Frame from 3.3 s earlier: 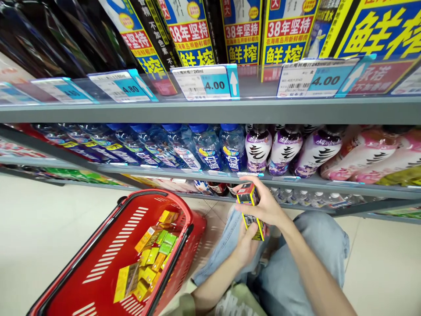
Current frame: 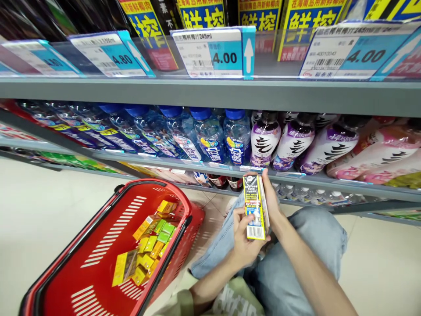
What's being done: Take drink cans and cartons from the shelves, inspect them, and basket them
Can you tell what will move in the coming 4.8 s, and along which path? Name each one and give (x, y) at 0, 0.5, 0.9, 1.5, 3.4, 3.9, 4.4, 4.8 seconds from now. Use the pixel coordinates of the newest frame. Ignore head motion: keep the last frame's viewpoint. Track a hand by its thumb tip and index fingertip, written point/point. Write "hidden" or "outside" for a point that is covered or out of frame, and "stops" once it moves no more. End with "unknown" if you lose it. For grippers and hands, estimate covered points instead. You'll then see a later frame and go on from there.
yellow and blue coconut juice carton: (256, 206) (252, 204) (245, 201) (233, 211) hidden hidden hidden hidden
left hand: (267, 237)/(253, 217) (264, 225)/(245, 210) (255, 223)/(240, 200) (229, 227)/(235, 212) unknown
right hand: (267, 168)/(245, 179) (267, 167)/(244, 172) (261, 173)/(240, 170) (227, 210)/(227, 191) unknown

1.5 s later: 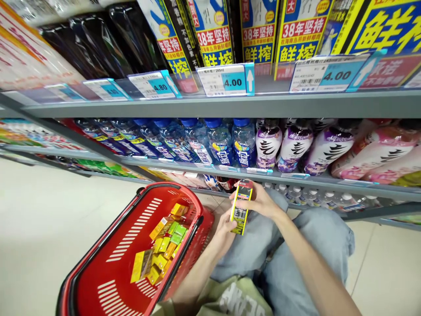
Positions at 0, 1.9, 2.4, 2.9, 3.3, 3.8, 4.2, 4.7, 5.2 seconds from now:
yellow and blue coconut juice carton: (241, 208) hidden (161, 51) outside outside (253, 8) (253, 4) (213, 34) (213, 34)

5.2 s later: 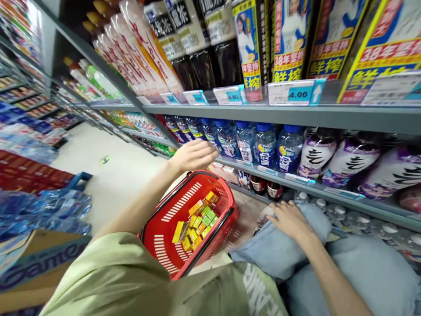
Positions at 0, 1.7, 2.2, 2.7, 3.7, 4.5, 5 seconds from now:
yellow and blue coconut juice carton: hidden hidden (211, 186) (266, 193) (337, 224) (334, 219) (331, 221)
right hand: (271, 216)/(272, 206) (273, 217)/(277, 212) (264, 216)/(268, 204) (275, 196)/(267, 190) (349, 215)/(328, 211) (348, 209)/(332, 210) (347, 208)/(332, 212)

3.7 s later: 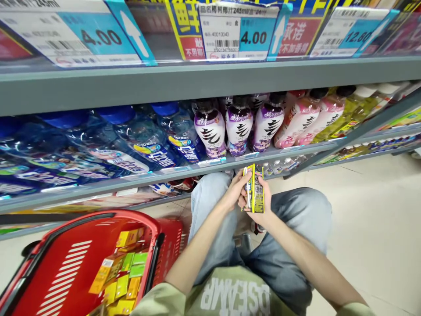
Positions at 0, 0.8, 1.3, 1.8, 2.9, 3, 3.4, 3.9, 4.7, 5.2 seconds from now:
left hand: (252, 173)/(254, 174) (252, 183)/(252, 171) (249, 184)/(251, 173) (249, 195)/(252, 172) (248, 176)/(252, 174) (247, 176)/(252, 174) (252, 181)/(252, 176) (250, 178)/(252, 175) (244, 174)/(250, 173) (243, 173)/(250, 174)

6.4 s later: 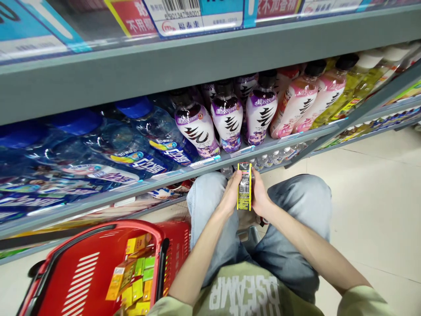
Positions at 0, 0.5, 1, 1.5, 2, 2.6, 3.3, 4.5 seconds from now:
left hand: (241, 169)/(249, 169) (239, 168)/(248, 169) (236, 167)/(250, 172) (232, 168)/(247, 170) (229, 169)/(243, 169) (229, 168)/(241, 169) (233, 169)/(240, 170) unknown

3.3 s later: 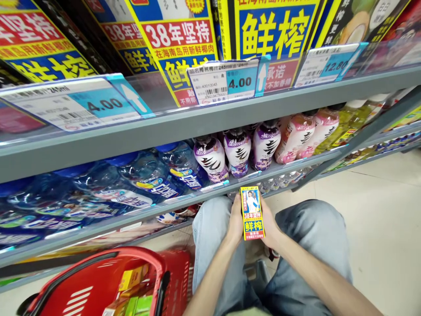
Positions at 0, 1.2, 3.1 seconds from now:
right hand: (253, 193)/(243, 198) (253, 192)/(243, 199) (258, 190)/(256, 197)

